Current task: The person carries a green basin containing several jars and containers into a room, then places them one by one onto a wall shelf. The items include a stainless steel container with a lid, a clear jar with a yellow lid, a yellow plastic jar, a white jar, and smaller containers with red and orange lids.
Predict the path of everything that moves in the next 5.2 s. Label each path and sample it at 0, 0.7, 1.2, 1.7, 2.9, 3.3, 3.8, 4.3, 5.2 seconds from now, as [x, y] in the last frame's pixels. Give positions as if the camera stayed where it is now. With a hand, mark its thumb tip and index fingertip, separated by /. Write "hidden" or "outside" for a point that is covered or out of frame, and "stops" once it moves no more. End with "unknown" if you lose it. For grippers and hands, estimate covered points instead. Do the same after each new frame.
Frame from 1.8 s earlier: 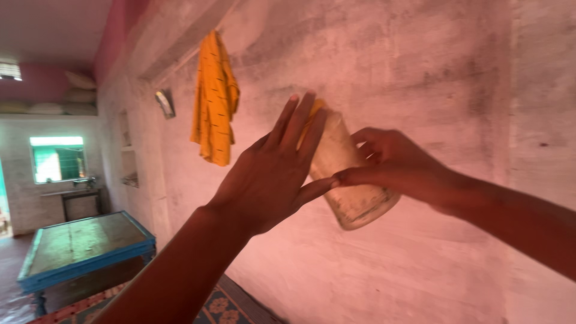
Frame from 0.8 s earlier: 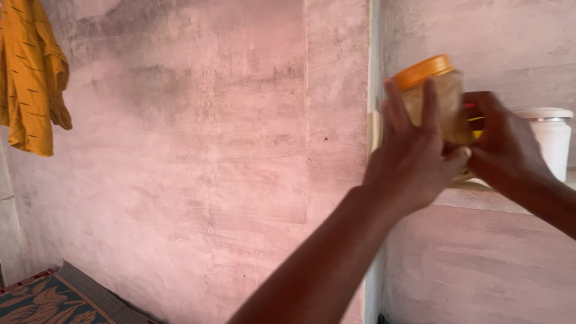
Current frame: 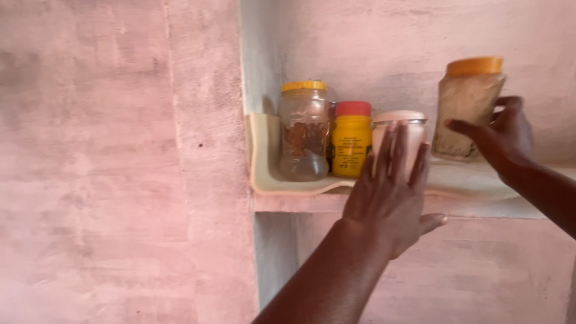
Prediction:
translucent jar with orange lid: [468, 110] [430, 123] [434, 130] [437, 125] stops
left hand: [444, 221]/[423, 142] [451, 228]/[439, 166] [453, 219]/[439, 163] [447, 217]/[437, 166] [379, 241]/[391, 186] [307, 247]/[327, 194] [145, 282]/[170, 206] outside unknown
right hand: [451, 125]/[495, 107] [422, 137]/[433, 135] [416, 141]/[434, 133] [452, 181]/[470, 140] [461, 170]/[451, 174] [428, 192]/[424, 168] [212, 251]/[191, 222] outside outside

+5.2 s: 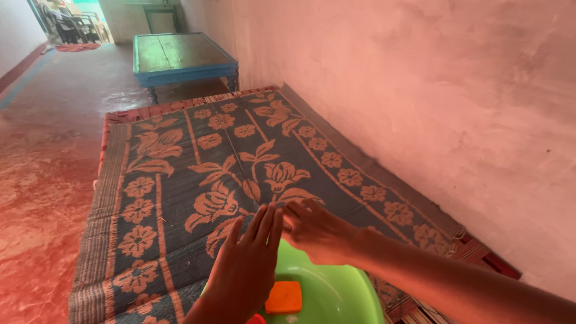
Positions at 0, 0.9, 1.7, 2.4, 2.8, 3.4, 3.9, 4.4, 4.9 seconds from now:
orange rectangular box: [284, 297] [284, 297] [304, 266] [477, 121] outside hidden hidden hidden hidden
squat yellow Sankh jar with red lid: [256, 319] [256, 319] [277, 290] [409, 127] outside hidden hidden hidden hidden
left hand: [266, 267]/[277, 213] outside/[268, 311] [275, 307]/[272, 257] [399, 155]/[403, 68] outside unknown
right hand: [305, 235]/[287, 224] outside/[286, 284] [317, 285]/[320, 248] [476, 162]/[476, 80] outside unknown

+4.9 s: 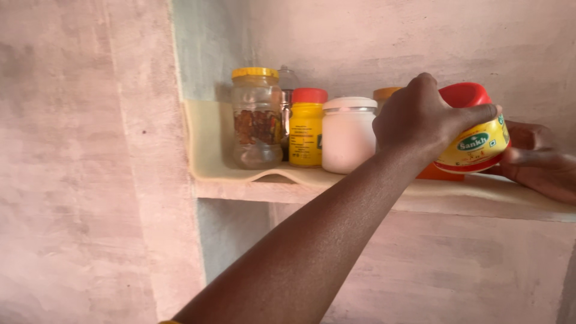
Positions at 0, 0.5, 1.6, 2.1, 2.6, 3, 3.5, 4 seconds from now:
squat yellow Sankh jar with red lid: [470, 129] [501, 115] [424, 137] [441, 138] [434, 141] [434, 141] hidden hidden
left hand: [501, 113]/[439, 105] [455, 164]/[425, 125] [448, 167]/[414, 140] [451, 166]/[416, 142] [461, 174]/[418, 124] [430, 207]/[394, 145] [214, 223]/[191, 152] outside
right hand: [493, 148]/[465, 127] [502, 124]/[493, 119] [421, 154]/[432, 157] [437, 136]/[459, 149] [444, 149]/[483, 118] [412, 166]/[433, 129] [200, 185]/[216, 134] outside

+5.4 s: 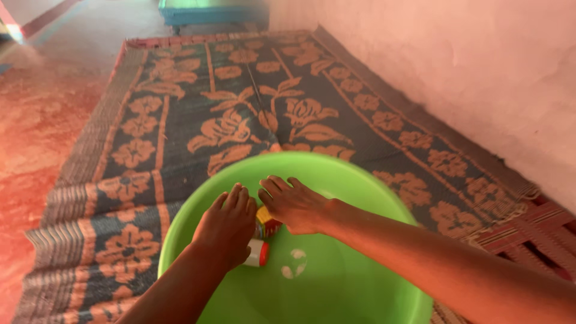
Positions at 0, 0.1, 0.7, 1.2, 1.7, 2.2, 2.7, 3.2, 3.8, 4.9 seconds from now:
small white container with red lid: [255, 253] [255, 253] [228, 242] [256, 222] [329, 92] hidden hidden hidden hidden hidden
small red-labelled jar with clear lid: [266, 221] [266, 221] [257, 221] [297, 223] [375, 137] outside hidden hidden hidden hidden
left hand: [241, 244]/[246, 201] [248, 256]/[257, 216] [243, 258]/[247, 242] [264, 244]/[241, 199] [343, 133]/[294, 91] outside unknown
right hand: [293, 214]/[266, 192] [289, 221]/[261, 194] [270, 238]/[252, 201] [312, 243]/[301, 195] [376, 148]/[370, 131] outside unknown

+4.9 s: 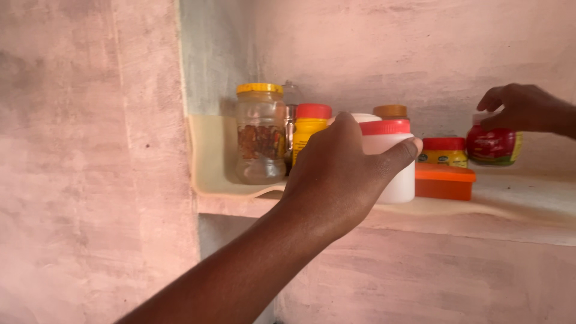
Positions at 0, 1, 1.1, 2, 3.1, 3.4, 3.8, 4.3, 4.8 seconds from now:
small white container with red lid: [387, 162] [489, 143] [495, 141] [493, 170] hidden hidden hidden hidden hidden
small red-labelled jar with clear lid: [493, 140] hidden hidden [472, 155] hidden hidden hidden hidden hidden
left hand: [418, 146]/[365, 157] [516, 120]/[461, 151] [528, 116]/[471, 153] [504, 252]/[443, 185] [353, 309]/[360, 205] outside/[204, 223] outside outside outside
right hand: [480, 127]/[484, 109] [520, 134]/[451, 84] [502, 163]/[449, 99] [470, 188]/[496, 148] [341, 170]/[314, 109] [116, 218]/[35, 199] outside outside outside

